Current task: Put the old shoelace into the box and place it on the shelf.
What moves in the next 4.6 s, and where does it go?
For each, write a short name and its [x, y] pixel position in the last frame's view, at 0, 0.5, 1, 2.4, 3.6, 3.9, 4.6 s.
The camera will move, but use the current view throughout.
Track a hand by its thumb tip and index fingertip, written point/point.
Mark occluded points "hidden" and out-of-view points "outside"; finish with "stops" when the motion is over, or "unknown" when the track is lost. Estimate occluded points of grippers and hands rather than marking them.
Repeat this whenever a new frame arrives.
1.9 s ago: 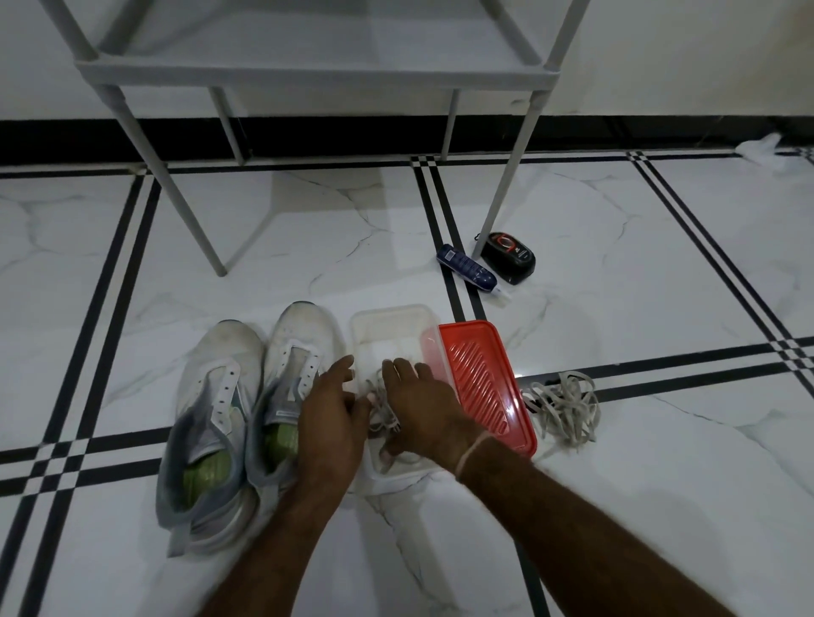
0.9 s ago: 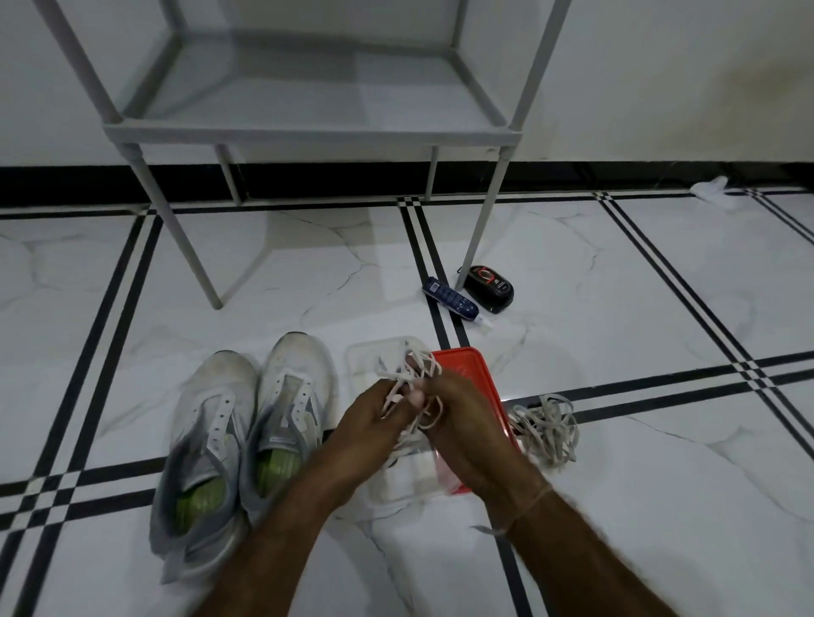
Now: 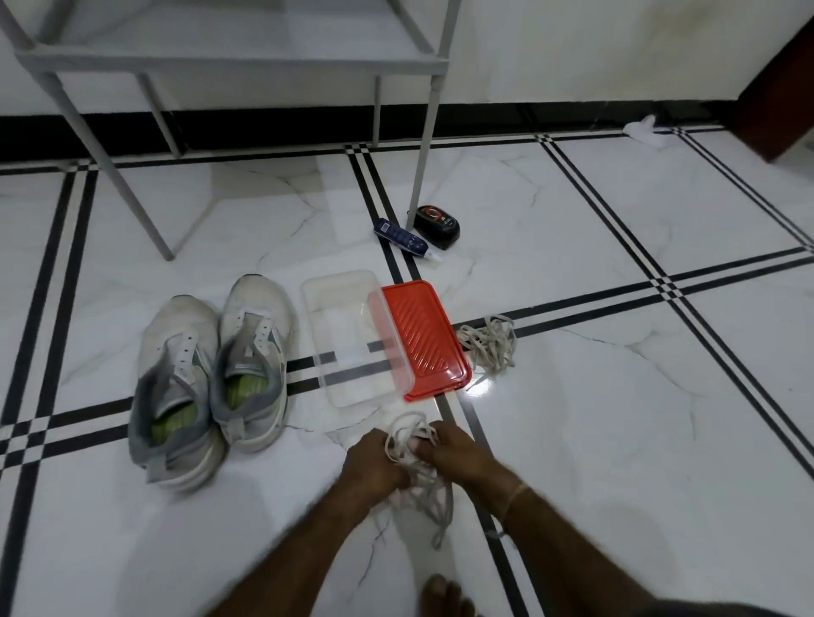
coiled off-white old shoelaces: [488, 343] [488, 343] [475, 333] [348, 346] hidden hidden hidden
red plastic lid: [422, 338] [422, 338] [422, 338] [422, 338] [361, 333] stops
left hand: [423, 484]/[410, 464] [443, 410]/[428, 385] [489, 326]/[474, 303] [330, 361]/[315, 356] [330, 329]/[328, 313] [331, 322]/[314, 302] [321, 318]/[309, 298]
right hand: [407, 442]/[407, 440] [440, 403]/[440, 390] [471, 346]/[488, 313] [372, 333]/[363, 300] [345, 346]/[375, 297] [360, 330]/[390, 293] [384, 261]/[382, 294]

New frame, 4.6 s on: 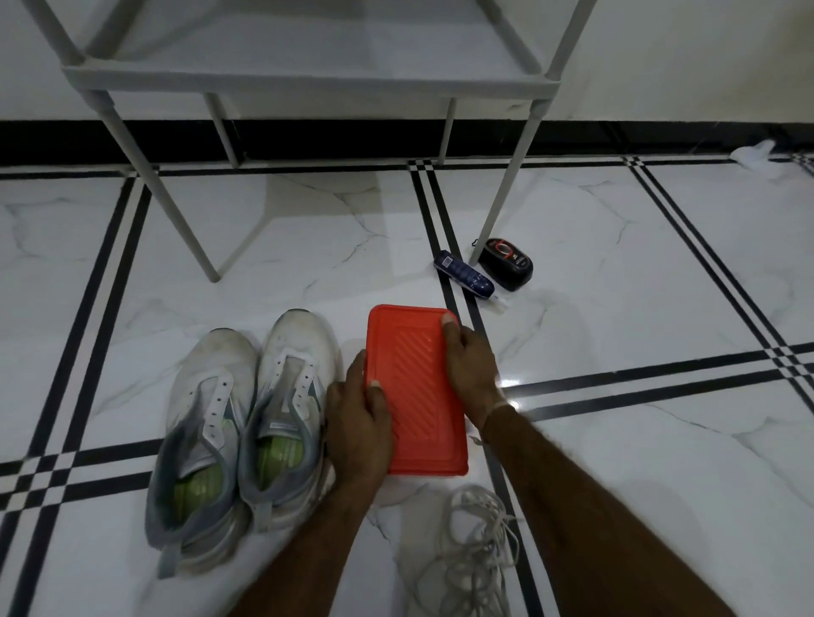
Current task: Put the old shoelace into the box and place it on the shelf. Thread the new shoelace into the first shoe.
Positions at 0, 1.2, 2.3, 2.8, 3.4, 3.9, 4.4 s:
loose bundle of white shoelaces: [476, 553] [476, 553] [476, 553] [476, 553] [459, 523] [482, 408] [496, 416]
clear plastic box: [413, 405] [430, 234] [436, 34] [438, 25] stops
red plastic lid: [416, 389] [432, 207] outside outside stops
left hand: [371, 378]/[359, 350] [367, 220]/[375, 186] outside [447, 239]/[419, 216] [471, 554]/[465, 540] [490, 428]/[484, 409] [368, 401]/[343, 375]
right hand: [449, 313]/[441, 348] [494, 238]/[490, 213] outside [449, 241]/[463, 210] [464, 534]/[466, 518] [507, 415]/[495, 388] [411, 419]/[418, 387]

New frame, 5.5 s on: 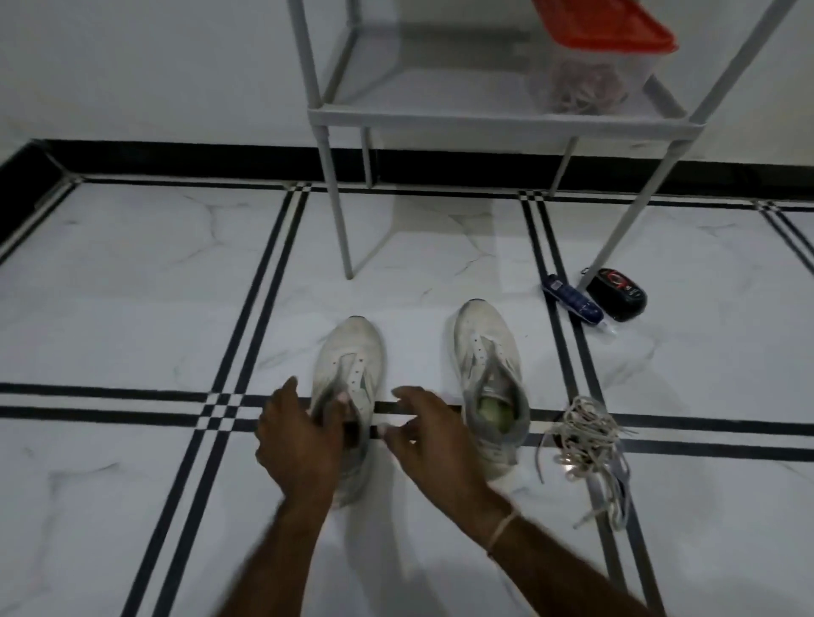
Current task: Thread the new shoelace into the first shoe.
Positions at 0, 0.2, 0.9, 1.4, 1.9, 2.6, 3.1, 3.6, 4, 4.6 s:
loose bundle of white shoelaces: [593, 448] [593, 448] [593, 448] [580, 426] [603, 450] stops
white and grey sneaker: [347, 401] [356, 406] [398, 419] stops
white and grey sneaker: [491, 384] [491, 384] [491, 384] [491, 384] [491, 384] [491, 384] [491, 384] [491, 384] [527, 367] [529, 359]
single white shoelace: hidden hidden hidden hidden [688, 370] [623, 332] [588, 324] [455, 381] [457, 390] [477, 364]
left hand: [345, 392]/[302, 383] [344, 415]/[329, 417] [504, 422]/[503, 402] [571, 434]/[584, 415] [688, 397]/[704, 404] [532, 318]/[530, 353] [478, 335]/[471, 373] [412, 354]/[406, 374] [403, 383]/[409, 389] [451, 352]/[450, 366]
right hand: [386, 423]/[393, 394] [362, 435]/[370, 417] [518, 423]/[514, 416] [591, 425]/[587, 424] [727, 336]/[700, 346] outside/[803, 306] [722, 278]/[694, 299] [481, 358]/[472, 385] [489, 384]/[483, 399] [492, 351]/[500, 368]

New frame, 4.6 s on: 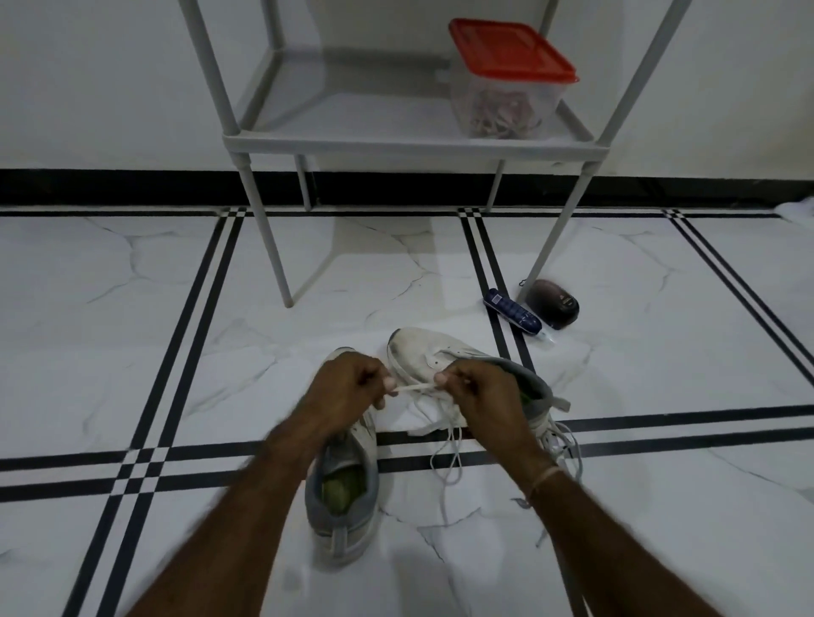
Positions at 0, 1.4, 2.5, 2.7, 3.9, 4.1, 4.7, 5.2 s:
white and grey sneaker: [343, 461] [359, 486] [360, 507] [362, 506] [362, 505] [362, 507] [363, 508] [356, 528]
single white shoelace: [420, 389] [408, 427] [402, 437] [404, 435] [395, 435] [391, 440] [336, 434] [387, 426]
left hand: [393, 380]/[392, 394] [353, 429]/[343, 432] [349, 444]/[354, 440] [348, 454]/[356, 448] [325, 401]/[311, 402] [328, 406]/[331, 426] [287, 416]/[296, 421] [345, 416]/[346, 405]
right hand: [434, 375]/[443, 392] [363, 429]/[364, 435] [371, 451]/[370, 457] [369, 445]/[367, 454] [377, 452]/[370, 453] [377, 452]/[369, 451] [377, 449]/[371, 455] [388, 414]/[406, 428]

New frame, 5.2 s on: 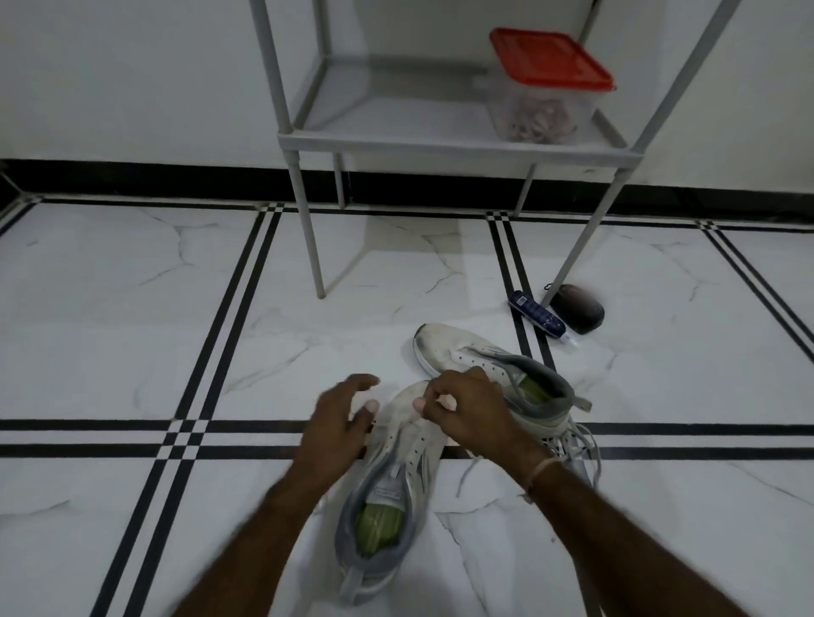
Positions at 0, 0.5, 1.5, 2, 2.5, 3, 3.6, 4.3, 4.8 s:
white and grey sneaker: [388, 490] [388, 490] [388, 490] [388, 490] [388, 490] [403, 505] [396, 506] [391, 507] [389, 500]
single white shoelace: [413, 411] [440, 421] [408, 408] [405, 418] [403, 425] [352, 438] [330, 457] [343, 452] [419, 436]
left hand: [374, 399]/[375, 389] [412, 370]/[417, 397] [383, 397]/[376, 420] [391, 410]/[392, 423] [398, 423]/[398, 429] [396, 441]/[397, 442] [398, 445]/[393, 447] [406, 452]/[405, 455] [401, 454]/[393, 442]
right hand: [415, 400]/[432, 414] [452, 373]/[450, 389] [453, 409]/[439, 414] [418, 412]/[428, 423] [419, 420]/[421, 421] [409, 447]/[411, 448] [410, 451]/[408, 446] [424, 442]/[423, 446] [484, 389]/[475, 398]

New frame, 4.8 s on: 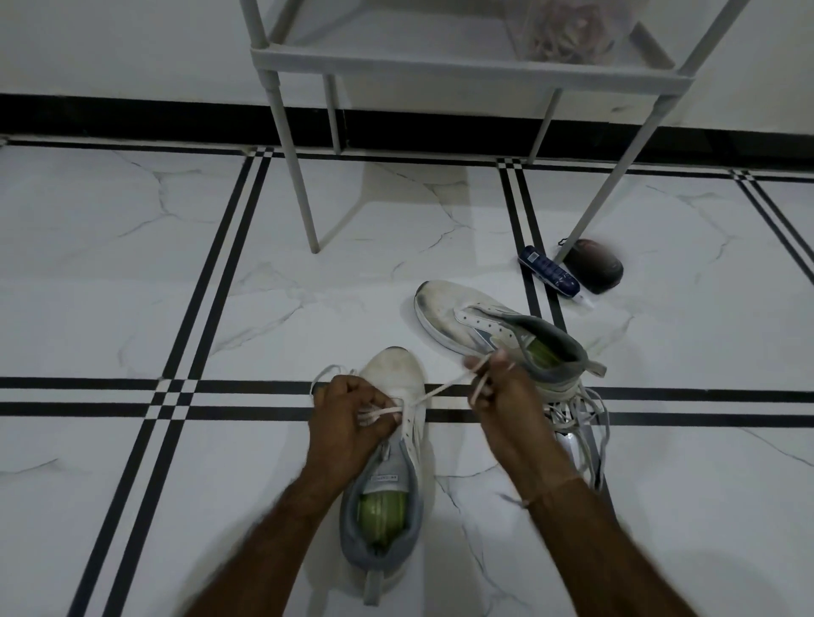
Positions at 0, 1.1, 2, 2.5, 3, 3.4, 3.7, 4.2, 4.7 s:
white and grey sneaker: [384, 468] [377, 489] [377, 487] [374, 481] [374, 481] [370, 482] [370, 482] [370, 482] hidden
single white shoelace: [417, 401] [398, 418] [399, 412] [428, 405] [416, 396] [388, 394] [389, 356] [398, 249] [411, 26]
left hand: [399, 419]/[389, 406] [399, 434]/[361, 375] [387, 422]/[371, 403] [379, 426]/[367, 398] [383, 408]/[354, 403] [356, 383]/[362, 404] [349, 291]/[373, 298] [341, 94]/[393, 129] outside
right hand: [488, 352]/[479, 363] [411, 432]/[421, 428] [400, 417]/[421, 425] [471, 375]/[479, 389] [423, 393]/[443, 413] [423, 376]/[416, 390] [424, 285]/[407, 300] [474, 98]/[442, 114] outside

